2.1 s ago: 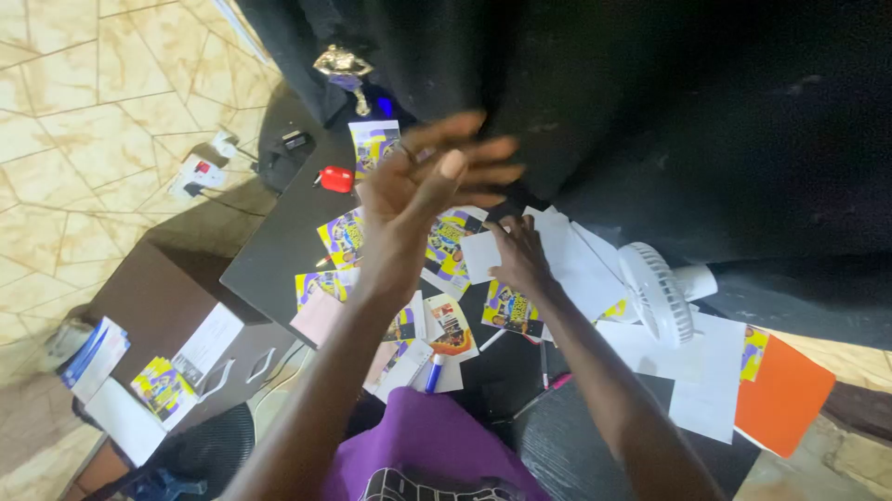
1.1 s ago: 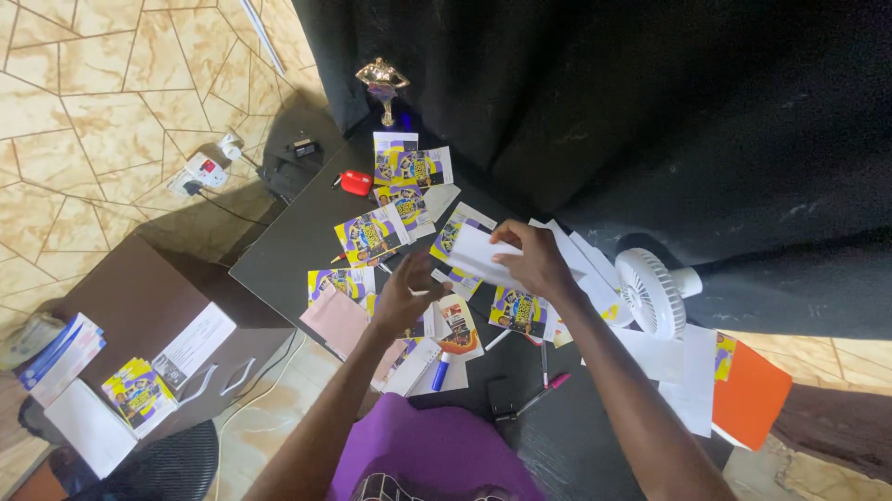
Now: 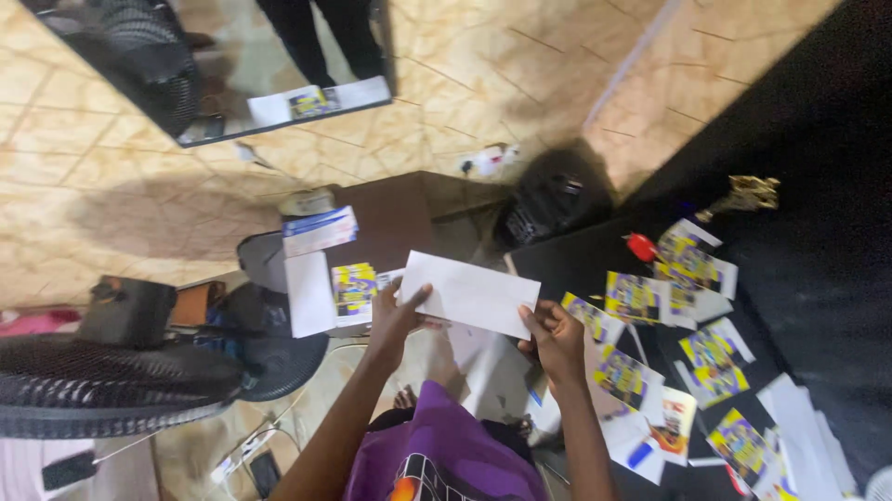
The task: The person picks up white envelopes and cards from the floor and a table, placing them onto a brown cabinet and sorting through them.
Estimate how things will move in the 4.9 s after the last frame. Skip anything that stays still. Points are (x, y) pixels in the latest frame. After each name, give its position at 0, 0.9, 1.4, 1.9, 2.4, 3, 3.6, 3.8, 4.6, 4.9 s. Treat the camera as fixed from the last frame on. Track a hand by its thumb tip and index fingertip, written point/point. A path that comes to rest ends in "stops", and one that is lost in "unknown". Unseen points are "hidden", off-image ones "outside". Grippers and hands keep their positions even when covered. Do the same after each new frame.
plain white envelope: (470, 294) (350, 309) (307, 283) (291, 269) (307, 285) stops
left hand: (428, 287)/(423, 279) (312, 329)/(316, 332) (286, 300)/(289, 301) (255, 299)/(259, 298) (249, 304)/(255, 303) (261, 307)/(267, 306) (334, 287)/(343, 283) (404, 347)/(412, 344) (415, 450)/(417, 450) (414, 431)/(413, 431)
right hand: (522, 310)/(523, 306) (362, 266)/(368, 269) (325, 298)/(329, 297) (310, 299)/(318, 299) (313, 312)/(323, 311) (315, 312)/(332, 302) (398, 332)/(402, 329) (454, 384)/(454, 377) (442, 496)/(440, 498) (433, 439)/(434, 443)

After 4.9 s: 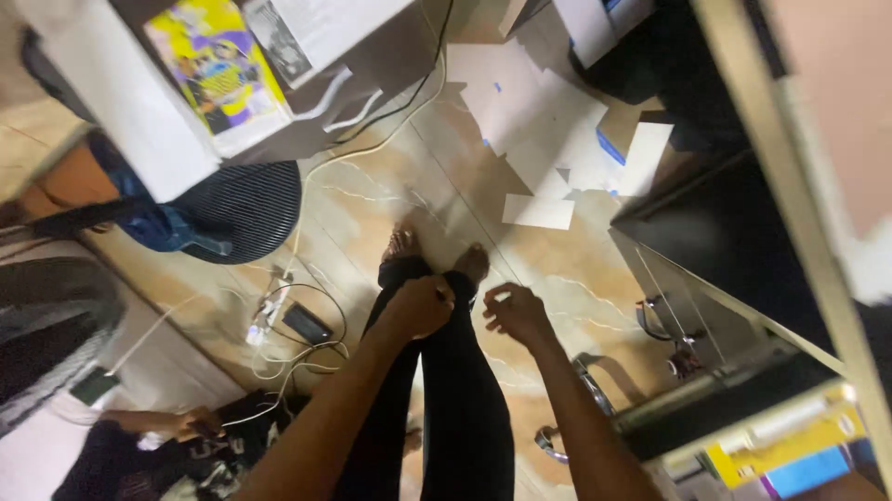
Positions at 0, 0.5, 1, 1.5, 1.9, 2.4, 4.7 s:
blue and white printed envelope: (538, 212) (538, 212) (537, 215) (540, 205) (472, 175) (393, 155) outside
left hand: (448, 301)/(448, 298) (438, 215)/(440, 214) (450, 226)/(450, 222) (432, 221)/(431, 215) (440, 208)/(440, 171) (352, 166)/(337, 139) (390, 131)/(386, 135)
right hand: (483, 296)/(487, 296) (497, 228)/(500, 221) (505, 216)/(509, 186) (497, 219)/(503, 203) (467, 153)/(466, 152) (441, 107)/(433, 116) unknown

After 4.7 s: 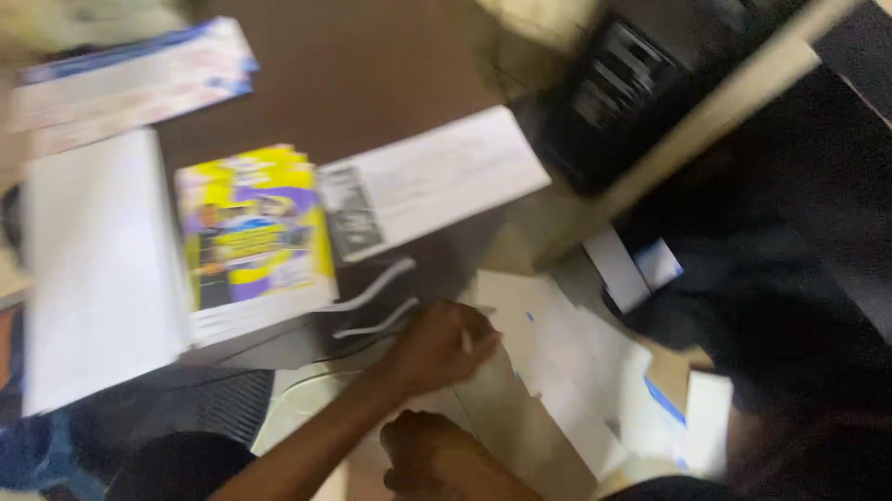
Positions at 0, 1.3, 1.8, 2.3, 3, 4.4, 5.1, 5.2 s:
blue and white printed envelope: hidden (587, 411) (588, 426) (586, 375) (600, 242) (15, 55) (70, 43) (70, 43)
left hand: (490, 339)/(478, 345) (540, 449)/(538, 428) (536, 448)/(531, 425) (561, 433)/(578, 351) (592, 262)/(595, 253) (2, 53)/outside outside (234, 19)/outside

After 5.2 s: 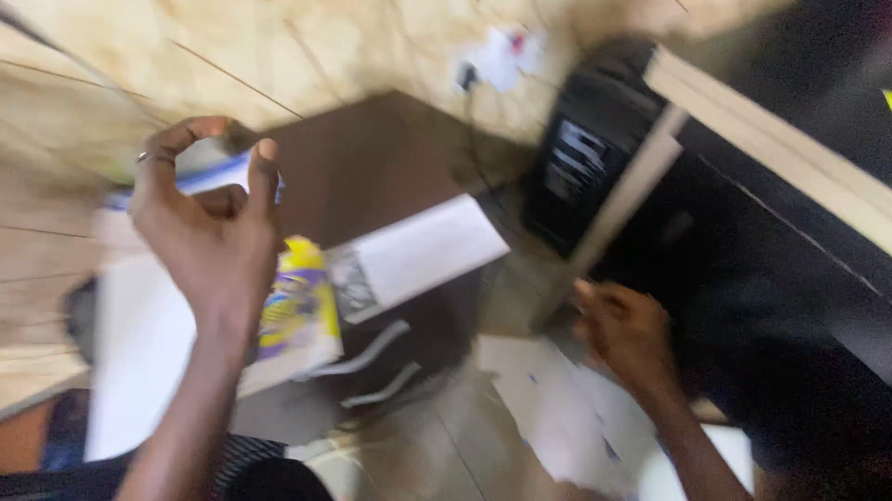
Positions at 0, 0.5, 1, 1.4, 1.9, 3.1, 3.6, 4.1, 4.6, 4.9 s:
blue and white printed envelope: hidden (550, 418) (550, 418) (550, 418) (545, 384) (390, 237) (168, 181) (195, 199) stops
left hand: (281, 160)/(229, 145) (525, 400)/(524, 385) (523, 386)/(526, 373) (519, 399)/(511, 389) (516, 406)/(516, 374) (360, 264)/(355, 245) (105, 179)/(104, 179) (177, 190)/(160, 173) (507, 370)/(510, 363) (466, 441)/(466, 418)
right hand: (581, 289)/(578, 312) (562, 435)/(574, 441) (527, 443)/(575, 420) (530, 443)/(581, 429) (558, 375)/(565, 362) (554, 238)/(515, 258) (346, 356)/(370, 370) (403, 366)/(422, 384) (571, 300)/(571, 323) (575, 412)/(584, 419)

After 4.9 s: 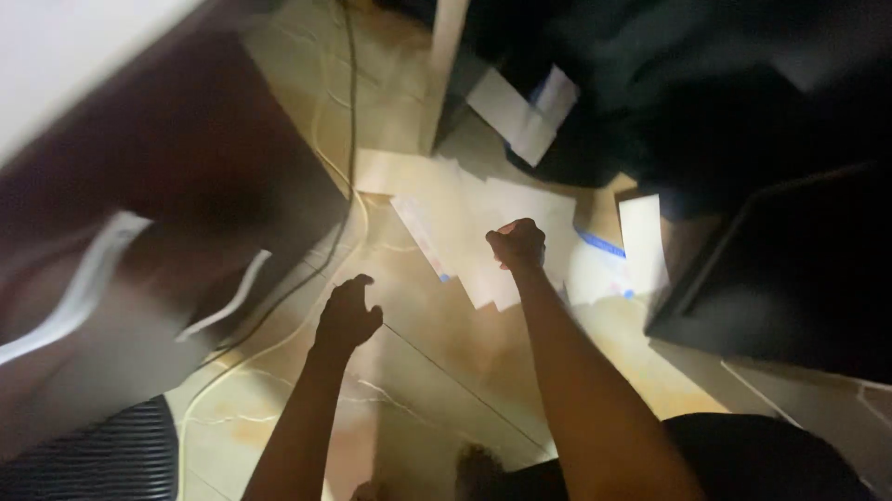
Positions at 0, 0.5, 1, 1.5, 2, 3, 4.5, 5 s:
blue and white printed envelope: (496, 267) (496, 267) (500, 255) (507, 251) (431, 316) hidden outside outside
left hand: (376, 309)/(369, 284) (415, 327)/(400, 264) (422, 324)/(400, 269) (416, 319)/(393, 278) (403, 298)/(398, 290) unknown
right hand: (489, 235)/(501, 238) (488, 270)/(528, 250) (488, 271)/(537, 245) (503, 278)/(516, 269) (464, 366)/(508, 293) unknown

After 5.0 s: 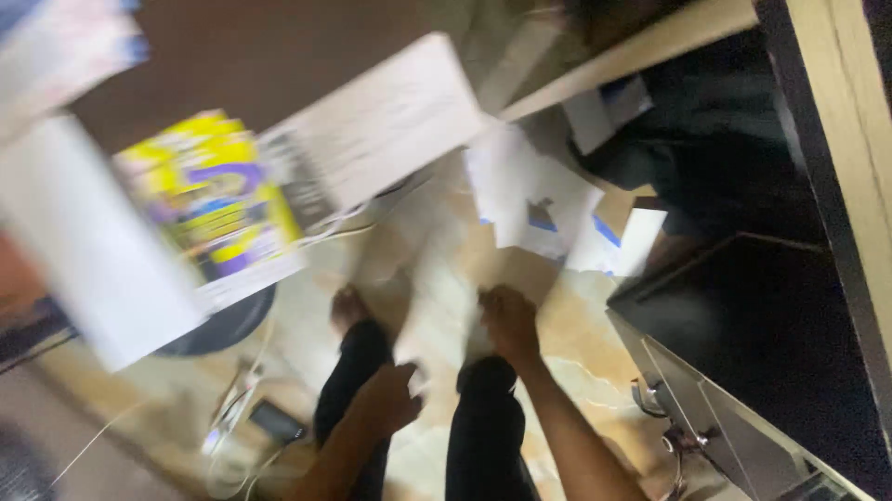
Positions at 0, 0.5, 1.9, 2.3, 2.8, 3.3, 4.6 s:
blue and white printed envelope: (511, 209) (511, 209) (472, 261) (504, 290) (266, 367) (28, 220) outside
left hand: (432, 376)/(429, 363) (448, 293)/(446, 287) (479, 260)/(472, 264) (460, 289)/(461, 288) (207, 345)/(193, 279) outside (258, 305)/(247, 293)
right hand: (482, 288)/(486, 307) (499, 278)/(507, 286) (507, 284)/(503, 268) (556, 343)/(555, 306) (344, 283)/(379, 228) (9, 137)/(53, 145) (502, 212)/(518, 214)

